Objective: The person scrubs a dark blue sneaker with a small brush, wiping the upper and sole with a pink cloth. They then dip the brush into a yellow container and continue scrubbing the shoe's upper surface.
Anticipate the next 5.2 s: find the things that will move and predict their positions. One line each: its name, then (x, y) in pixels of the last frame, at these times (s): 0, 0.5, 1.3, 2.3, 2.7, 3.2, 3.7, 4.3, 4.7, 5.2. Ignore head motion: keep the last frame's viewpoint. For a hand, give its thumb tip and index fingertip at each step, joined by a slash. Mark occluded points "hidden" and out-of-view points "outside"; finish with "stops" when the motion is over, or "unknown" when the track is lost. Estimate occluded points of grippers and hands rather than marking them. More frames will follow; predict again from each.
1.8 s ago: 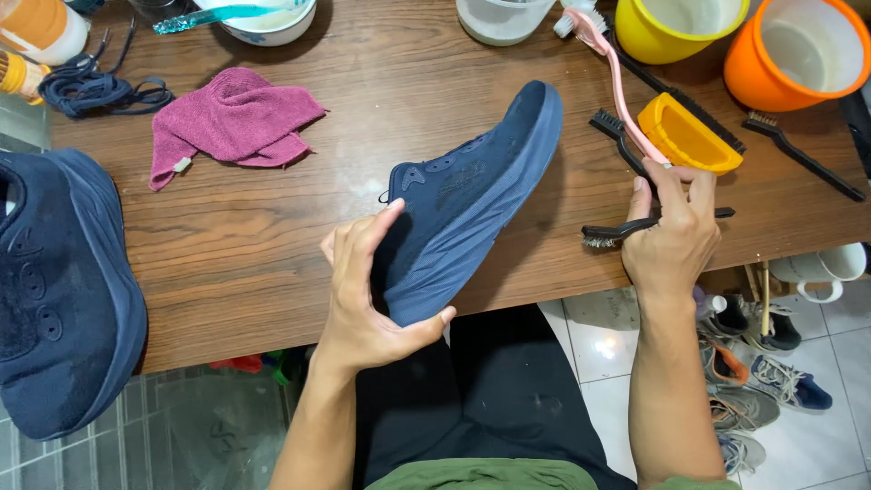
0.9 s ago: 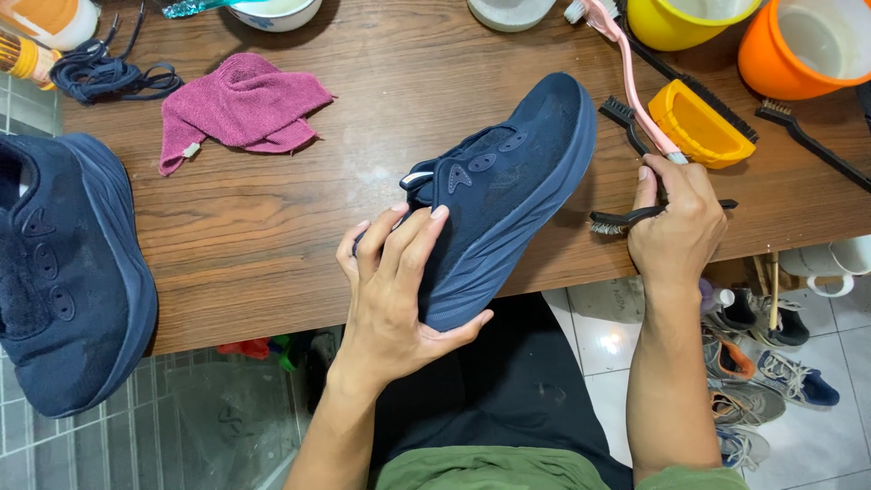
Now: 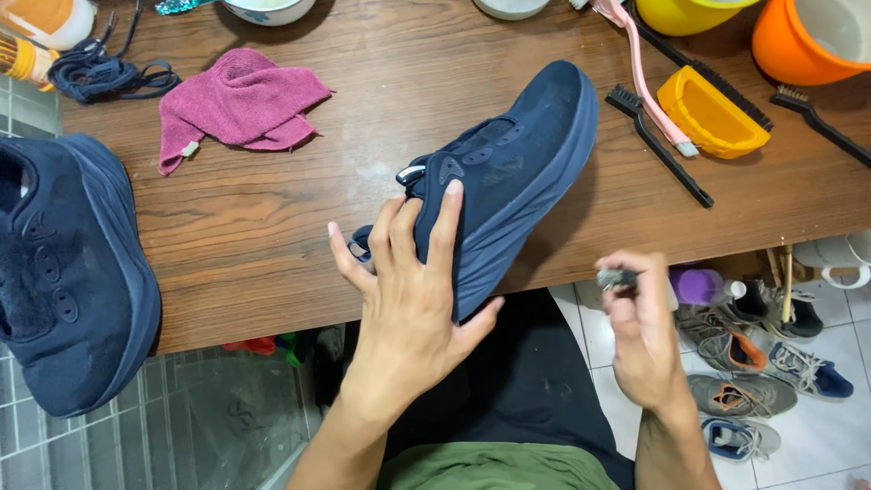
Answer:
dark blue sneaker: (498, 188) (509, 190) (509, 186) (503, 184) (503, 185) (504, 183) (504, 181) (505, 183) (514, 191) (516, 194)
small black brush with pale bristles: (621, 279) (557, 292) (524, 261) (511, 297) (506, 286) (506, 287) (614, 217) (600, 226) (652, 204) (547, 281)
left hand: (500, 306)/(452, 191) (479, 306)/(489, 198) (479, 297)/(478, 192) (476, 295)/(472, 192) (475, 302)/(466, 188) (485, 285)/(467, 189) (472, 293)/(467, 188) (475, 294)/(477, 196) (476, 306)/(495, 208) (478, 305)/(502, 214)
right hand: (622, 299)/(604, 266) (568, 314)/(554, 315) (537, 274)/(531, 294) (524, 310)/(523, 335) (518, 294)/(519, 322) (496, 278)/(509, 292) (625, 217)/(623, 236) (632, 235)/(605, 242) (674, 220)/(653, 230) (541, 282)/(550, 291)

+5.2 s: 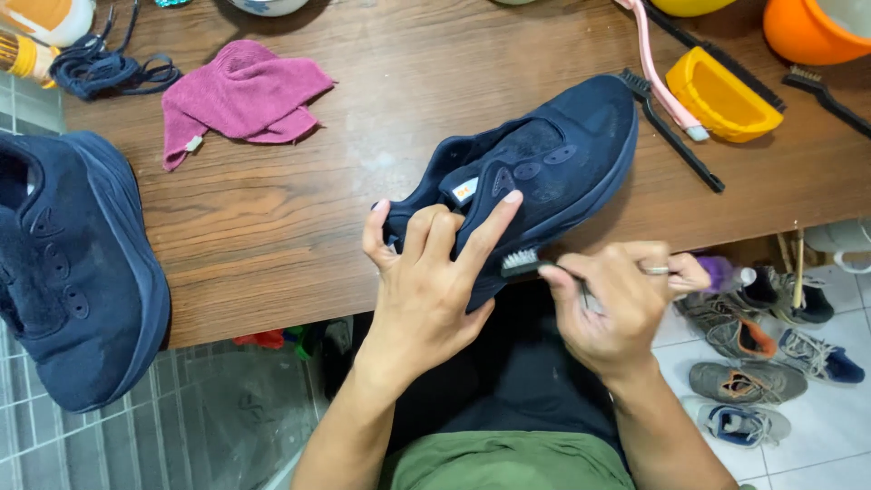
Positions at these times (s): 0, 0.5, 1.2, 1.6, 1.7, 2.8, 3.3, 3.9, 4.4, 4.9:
dark blue sneaker: (523, 181) (524, 186) (497, 243) (499, 246) (499, 247) (438, 192) (421, 203) (421, 203) (426, 178) (447, 205)
small black brush with pale bristles: (555, 269) (728, 182) (652, 255) (656, 212) (759, 187) (652, 230) (633, 301) (527, 321) (418, 342) (485, 375)
pink cloth: (245, 98) (245, 98) (245, 98) (245, 98) (245, 98) (245, 98) (235, 106) (540, 358) (399, 263) (455, 296)
left hand: (486, 294)/(509, 201) (481, 303)/(494, 195) (430, 330)/(431, 221) (435, 332)/(435, 229) (434, 329)/(438, 229) (410, 282)/(357, 172) (184, 134)/(182, 103) (423, 437)/(466, 399) (397, 306)/(332, 207) (434, 318)/(373, 240)
right hand: (550, 270)/(559, 279) (743, 186)/(732, 196) (630, 217)/(645, 270) (688, 165)/(688, 227) (746, 132)/(746, 197) (599, 221)/(614, 222) (593, 275)/(596, 280) (507, 293)/(529, 299) (396, 270)/(370, 236) (454, 306)/(443, 274)

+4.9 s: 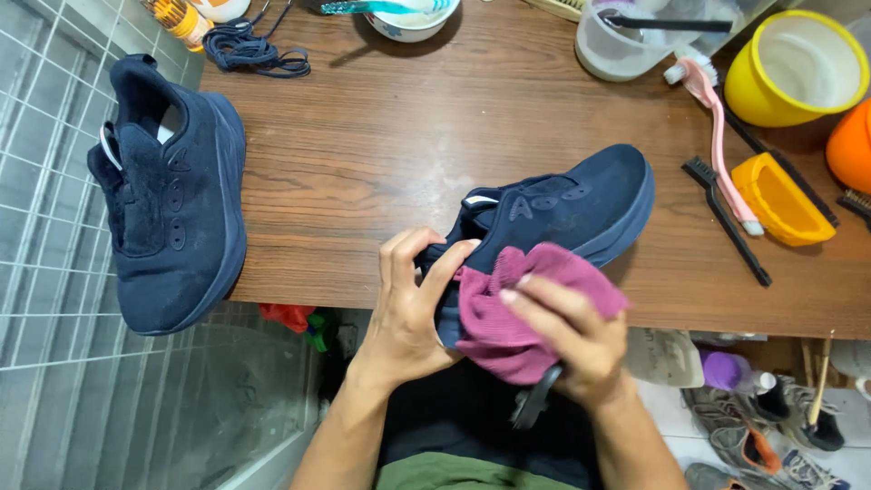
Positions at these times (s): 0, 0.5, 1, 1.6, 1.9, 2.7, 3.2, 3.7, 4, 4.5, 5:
dark blue sneaker: (542, 229) (553, 246) (545, 244) (541, 248) (539, 250) (577, 298) (589, 307) (599, 311) (631, 322) (582, 421) (547, 449)
small black brush with pale bristles: (544, 387) (613, 390) (547, 443) (658, 443) (570, 459) (768, 327) (767, 336) (780, 346) (783, 320) (672, 342) (623, 382)
pink cloth: (528, 310) (592, 341) (525, 371) (605, 364) (524, 374) (663, 172) stops
left hand: (500, 326)/(469, 243) (506, 328)/(477, 251) (488, 339)/(468, 265) (500, 338)/(460, 262) (501, 342)/(451, 263) (431, 375)/(458, 300) (430, 361)/(482, 298) (438, 358)/(490, 304) (484, 418)/(504, 325) (498, 406)/(502, 362) (540, 407)/(574, 384)
right hand: (527, 318)/(522, 288) (611, 341)/(586, 315) (518, 388)/(517, 351) (618, 372)/(601, 358) (557, 393)/(542, 378) (757, 310)/(734, 236) (737, 313)/(747, 252) (751, 320)/(761, 265) (774, 337)/(765, 269) (649, 353)/(633, 287) (603, 393)/(588, 328)

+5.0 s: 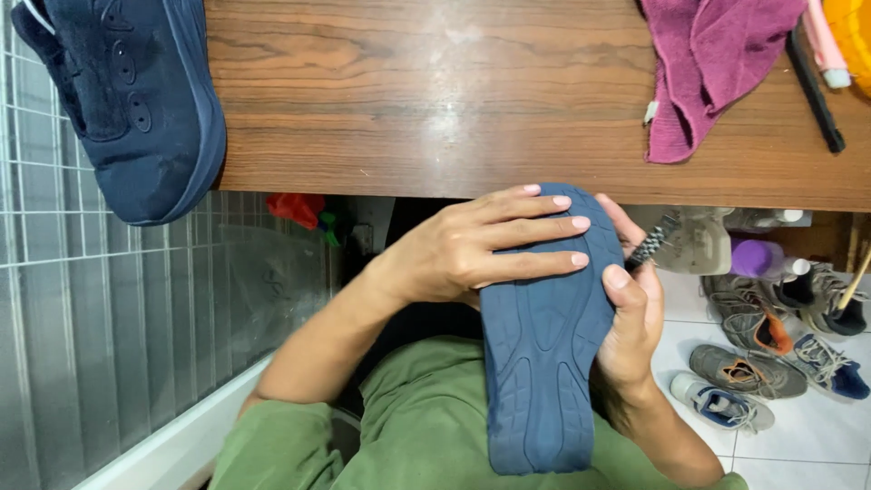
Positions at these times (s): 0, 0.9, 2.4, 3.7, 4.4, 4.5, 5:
dark blue sneaker: (544, 327) (540, 361) (547, 350) (548, 360) (534, 334) (535, 334) (544, 349)
small black brush with pale bristles: (637, 259) hidden (598, 309) (573, 312) (579, 334) (576, 338) (604, 327)
left hand: (538, 285)/(579, 260) (531, 320)/(541, 282) (535, 405)/(515, 282) (536, 396)/(518, 277) (483, 374)/(523, 253) (488, 368)/(537, 249) (504, 368)/(536, 282)
right hand: (612, 269)/(603, 203) (678, 274)/(646, 290) (608, 246)/(659, 309) (570, 264)/(625, 312) (588, 297)/(594, 339) (584, 303)/(597, 342) (620, 294)/(649, 339)

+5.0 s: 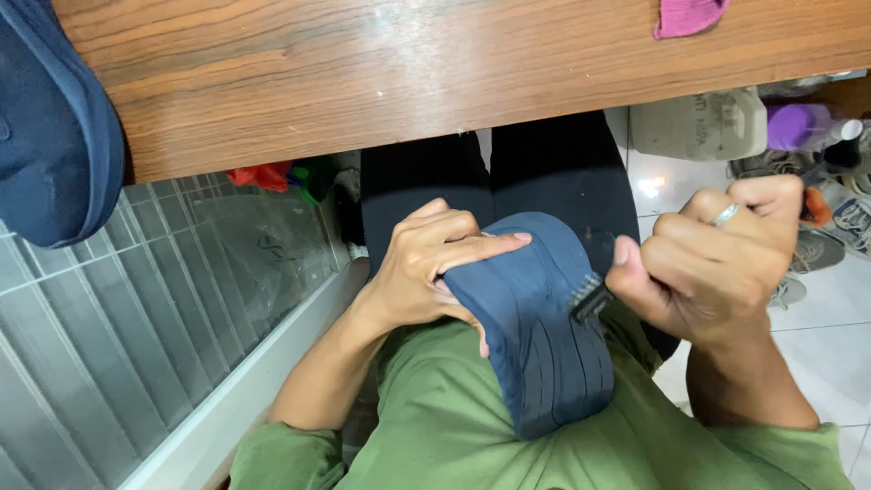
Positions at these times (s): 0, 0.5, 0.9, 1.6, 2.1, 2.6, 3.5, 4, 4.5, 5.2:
dark blue sneaker: (538, 321) (537, 322) (537, 325) (534, 334) (538, 296) (545, 251) (510, 276) (508, 274) (529, 292) (592, 226)
small black brush with pale bristles: (607, 289) (607, 282) (577, 328) (549, 327) (626, 254) (653, 248) (621, 234) (620, 224) (654, 259) (770, 191)
left hand: (493, 350)/(520, 240) (495, 340)/(516, 238) (497, 333)/(518, 238) (499, 340)/(532, 244) (495, 354)/(508, 252) (395, 345)/(427, 130) (439, 234)/(476, 226) (440, 237)/(472, 242) (451, 298)/(463, 294) (474, 290)/(513, 168)
right hand: (625, 248)/(666, 295) (625, 251)/(670, 299) (603, 266)/(652, 300) (565, 231)/(641, 280) (586, 329)/(601, 201) (578, 294)/(626, 174) (575, 257)/(571, 190) (586, 250)/(581, 185) (606, 293)/(620, 207) (736, 202)/(691, 133)

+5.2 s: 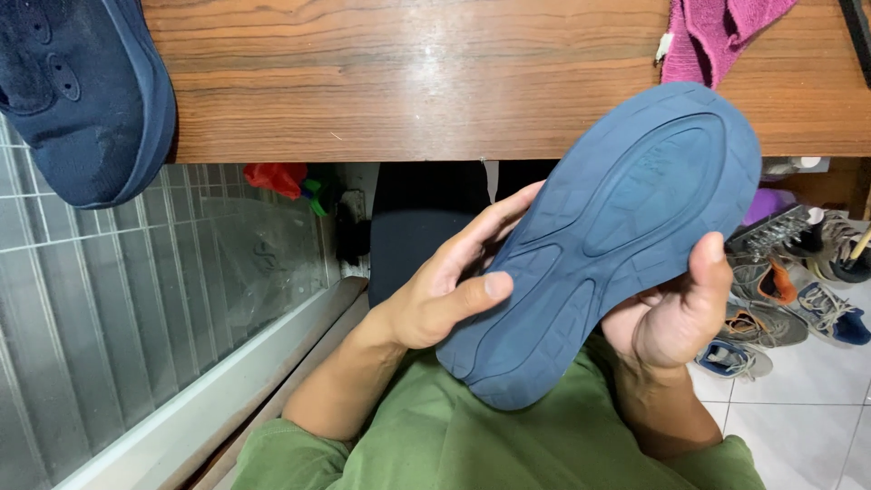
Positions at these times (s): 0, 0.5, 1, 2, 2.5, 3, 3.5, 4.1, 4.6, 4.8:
dark blue sneaker: (599, 248) (658, 212) (659, 218) (537, 258) (525, 256) (518, 248) (518, 246) stops
small black brush with pale bristles: (746, 240) hidden hidden (640, 236) (622, 223) (614, 200) stops
left hand: (503, 278)/(539, 190) (542, 343)/(534, 186) (535, 329)/(537, 198) (498, 203)/(506, 248) (491, 184)/(518, 228) (489, 170)/(522, 201) (493, 168)/(509, 210) (480, 175)/(492, 231) (476, 177)/(496, 228) (481, 184)/(507, 222)
right hand: (718, 244)/(684, 187) (800, 229)/(774, 161) (796, 238)/(779, 170) (605, 224)/(579, 218) (584, 203)/(561, 209) (577, 183)/(559, 191) (581, 184)/(565, 188) stops

